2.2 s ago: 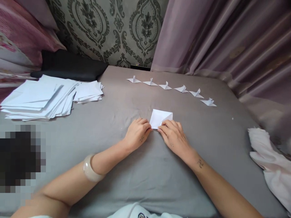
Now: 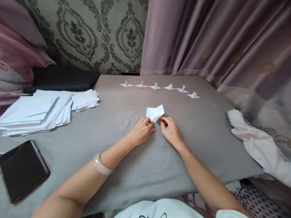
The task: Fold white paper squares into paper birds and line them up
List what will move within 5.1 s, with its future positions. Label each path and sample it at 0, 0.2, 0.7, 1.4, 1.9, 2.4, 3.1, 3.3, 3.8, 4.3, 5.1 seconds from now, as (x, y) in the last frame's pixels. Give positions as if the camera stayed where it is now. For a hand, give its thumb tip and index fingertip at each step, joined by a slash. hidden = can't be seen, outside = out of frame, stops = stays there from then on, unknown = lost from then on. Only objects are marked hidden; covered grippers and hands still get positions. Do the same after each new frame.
folded white paper: (155, 113) (153, 113) (151, 115) (151, 115) (151, 114) (151, 115) (152, 115) (154, 115) (150, 118) (149, 117) (147, 116)
left hand: (154, 129)/(155, 123) (155, 130)/(155, 123) (157, 133)/(154, 124) (151, 137)/(147, 129) (148, 133)/(147, 126) (148, 132)/(146, 127) (141, 126)/(149, 119) (143, 126)/(152, 121) (146, 125)/(150, 124) (149, 128)/(150, 127) (149, 122)/(147, 126)
right hand: (162, 122)/(159, 119) (161, 122)/(157, 119) (158, 126)/(154, 121) (157, 130)/(152, 123) (156, 131)/(150, 124) (156, 130)/(153, 122) (155, 128)/(157, 119) (159, 121)/(158, 118) (159, 118)/(156, 116) (159, 123)/(156, 121) (155, 125)/(155, 128)

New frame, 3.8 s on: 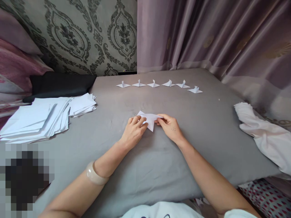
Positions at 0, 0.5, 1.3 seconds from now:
right hand: (157, 119)/(154, 116) (157, 124)/(154, 122) (155, 126)/(155, 128)

